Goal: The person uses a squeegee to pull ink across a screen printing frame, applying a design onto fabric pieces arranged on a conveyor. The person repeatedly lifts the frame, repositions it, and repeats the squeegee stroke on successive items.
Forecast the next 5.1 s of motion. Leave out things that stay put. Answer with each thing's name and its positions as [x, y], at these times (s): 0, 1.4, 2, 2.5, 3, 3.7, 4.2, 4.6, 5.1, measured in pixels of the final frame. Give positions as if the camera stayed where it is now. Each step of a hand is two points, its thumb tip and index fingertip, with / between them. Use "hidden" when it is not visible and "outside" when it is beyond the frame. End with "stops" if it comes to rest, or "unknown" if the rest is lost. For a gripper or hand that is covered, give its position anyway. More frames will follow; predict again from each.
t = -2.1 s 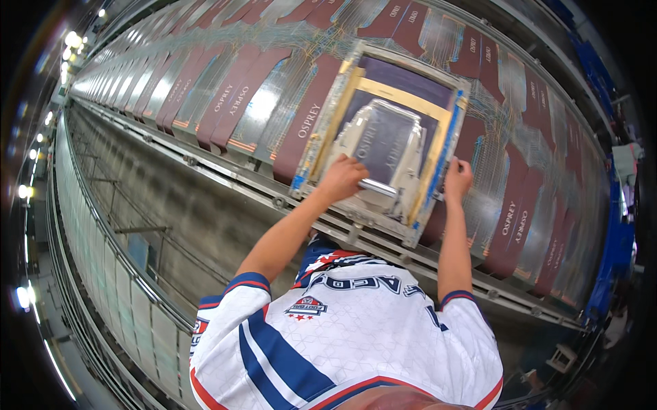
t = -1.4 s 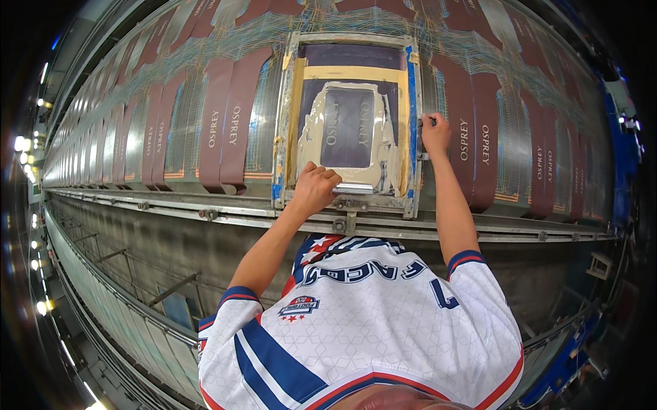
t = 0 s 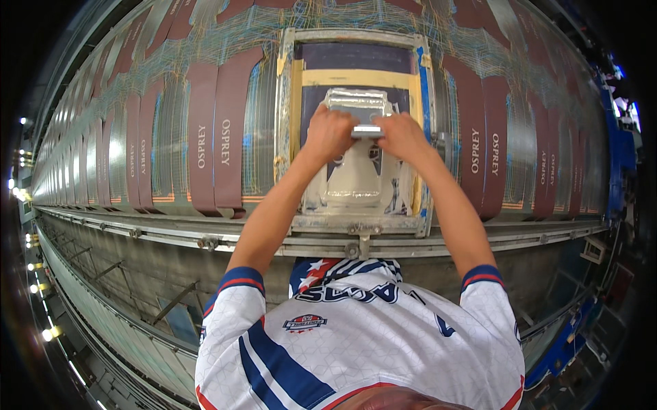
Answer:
metal screen printing frame with yellow and blue tape: [356, 130] [356, 130] [356, 130] [354, 126] [263, 122] [250, 129] [233, 134] stops
metal-handled squeegee: [363, 130] [362, 90] [359, 189] [360, 193] [250, 187] [227, 198] [225, 100] [231, 145] [233, 107]
left hand: [354, 134]/[351, 130] [354, 100]/[349, 91] [346, 189]/[346, 186] [341, 194]/[346, 188] [247, 192]/[243, 184] [223, 204]/[218, 195] [220, 113]/[217, 104] [226, 154]/[221, 145] [227, 120]/[222, 111]
right hand: [378, 139]/[379, 131] [375, 100]/[374, 93] [370, 192]/[368, 181] [441, 125]/[442, 129] [341, 115]/[346, 115] [312, 117]/[318, 117] [226, 105]/[237, 91] [243, 151]/[244, 144] [245, 115]/[248, 107]

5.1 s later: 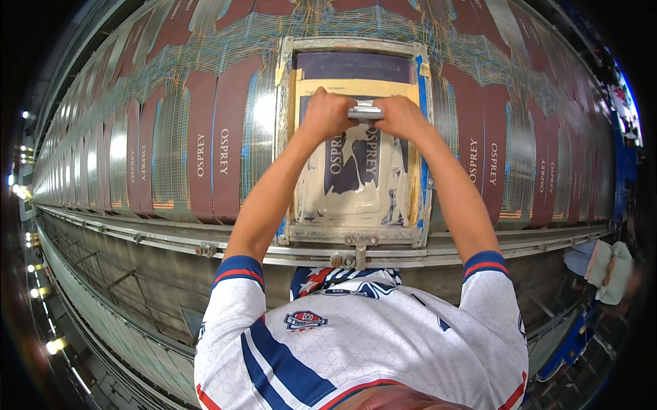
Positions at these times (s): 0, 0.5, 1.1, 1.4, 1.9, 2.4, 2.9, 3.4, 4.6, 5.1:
metal screen printing frame with yellow and blue tape: [354, 139] [354, 139] [354, 139] [354, 139] [354, 139] [356, 135] [245, 130] [236, 139] [232, 144] [232, 144]
metal-handled squeegee: [362, 112] [359, 133] [364, 133] [360, 99] [362, 199] [363, 200] [231, 190] [216, 215] [219, 194] [223, 107]
left hand: [353, 124]/[349, 113] [351, 142]/[348, 132] [354, 142]/[351, 132] [353, 109]/[348, 99] [349, 196]/[348, 195] [345, 203]/[346, 198] [228, 196]/[222, 187] [214, 220]/[209, 212] [214, 196]/[211, 191] [217, 120]/[214, 109]
right hand: [377, 123]/[379, 115] [375, 142]/[376, 136] [376, 142]/[378, 134] [372, 110]/[373, 101] [373, 207]/[372, 191] [443, 133]/[445, 139] [318, 122]/[322, 120] [297, 121]/[301, 120] [234, 198]/[231, 190] [236, 116]/[236, 108]

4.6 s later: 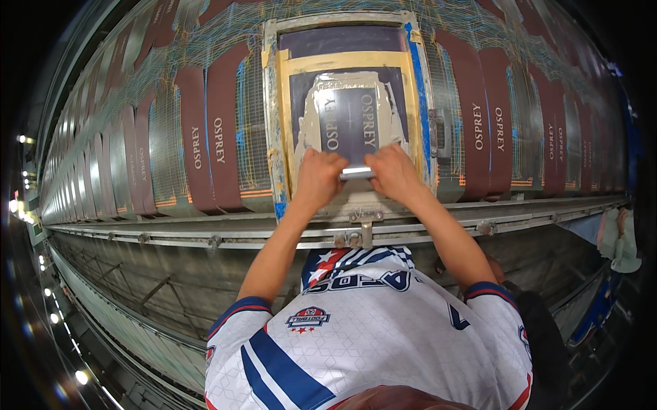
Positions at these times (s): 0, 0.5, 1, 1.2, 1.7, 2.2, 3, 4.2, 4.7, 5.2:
metal-handled squeegee: [354, 172] [351, 74] [348, 112] [361, 178] [331, 152] [335, 153] [327, 152] [356, 185] [350, 70] [362, 179]
left hand: [342, 175]/[343, 169] [342, 87]/[339, 74] [340, 123]/[338, 113] [348, 180]/[351, 174] [336, 168]/[325, 155] [336, 168]/[326, 156] [331, 167]/[321, 154] [345, 194]/[343, 185] [342, 84]/[337, 71] [347, 184]/[350, 173]
right hand: [373, 176]/[372, 167] [369, 85]/[366, 77] [367, 116]/[363, 110] [377, 181]/[375, 174] [341, 160]/[341, 150] [345, 161]/[344, 151] [341, 158]/[340, 150] [373, 189]/[373, 183] [368, 81]/[367, 72] [374, 187]/[378, 177]

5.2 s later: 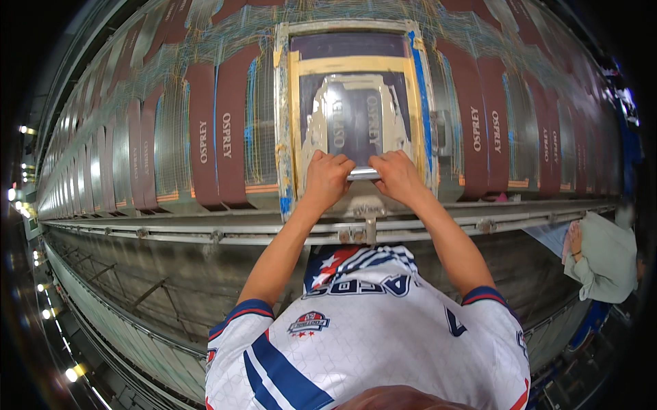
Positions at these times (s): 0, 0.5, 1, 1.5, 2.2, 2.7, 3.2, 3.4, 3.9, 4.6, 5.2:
metal screen printing frame with yellow and blue tape: [356, 117] [358, 114] [253, 123] [240, 129] stops
metal-handled squeegee: [361, 173] [369, 174] [245, 174] [240, 212] [230, 105] [225, 186] [219, 173] [195, 170] [191, 130] [226, 99] [234, 107]
left hand: [347, 178]/[350, 167] [351, 183]/[355, 173] [238, 184]/[238, 173] [230, 216]/[229, 206] [229, 114]/[225, 106] [214, 177]/[224, 175] [211, 179]/[213, 172] [198, 183]/[192, 183] [198, 142]/[193, 145] [220, 113]/[221, 104] [224, 119]/[226, 109]
right hand: [373, 181]/[377, 171] [443, 103]/[446, 107] [323, 100]/[329, 100] [311, 106]/[322, 108] [347, 209]/[352, 200] [342, 202]/[345, 197] [341, 202]/[343, 197] [339, 202]/[341, 197] [341, 201]/[342, 196] [237, 105]/[242, 86] [249, 115]/[249, 107]

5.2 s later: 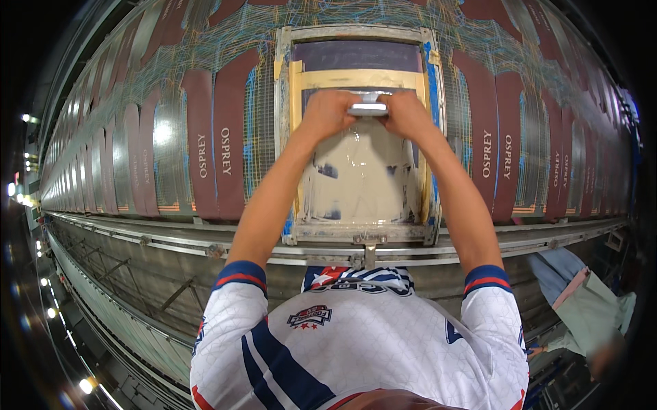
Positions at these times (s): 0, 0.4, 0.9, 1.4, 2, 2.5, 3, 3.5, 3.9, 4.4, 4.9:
metal screen printing frame with yellow and blue tape: [359, 133] [359, 133] [359, 133] [359, 133] [359, 133] [359, 133] [351, 140] [361, 123] [247, 134] [239, 140] [242, 144]
metal-handled squeegee: [365, 109] [366, 198] [367, 87] [365, 186] [371, 127] [368, 102] [359, 192] [365, 186] [239, 183] [238, 178] [243, 171]
left hand: [353, 120]/[359, 110] [353, 204]/[358, 193] [358, 97]/[362, 87] [352, 184]/[359, 175] [360, 137]/[356, 129] [357, 113]/[356, 106] [346, 199]/[350, 189] [354, 192]/[351, 184] [240, 190]/[236, 184] [234, 187]/[228, 179] [241, 183]/[238, 167]
right hand: [381, 122]/[382, 112] [383, 199]/[380, 190] [380, 101]/[383, 93] [384, 183]/[382, 175] [383, 139]/[389, 130] [383, 116]/[385, 107] [419, 140]/[432, 124] [449, 113]/[455, 112] [320, 121]/[326, 115] [308, 121]/[317, 114] [306, 200]/[323, 188]

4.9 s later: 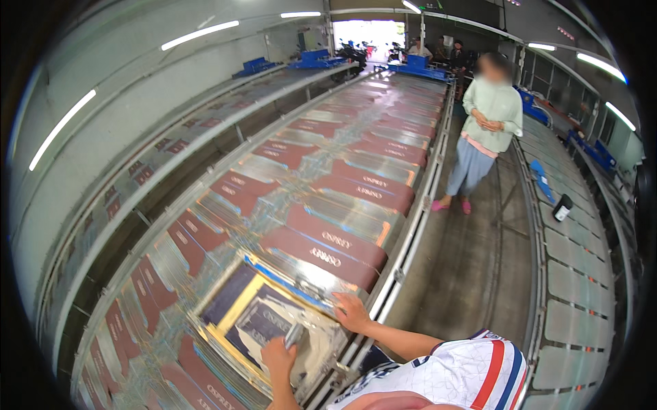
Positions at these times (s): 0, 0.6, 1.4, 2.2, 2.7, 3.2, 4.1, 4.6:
metal-handled squeegee: [291, 339] [301, 336] [295, 329] stops
right hand: [336, 310]/[334, 294] [364, 353]/[363, 335] [359, 352]/[360, 332] [362, 352]/[363, 333] [350, 271]/[368, 245] [361, 341]/[364, 322] unknown

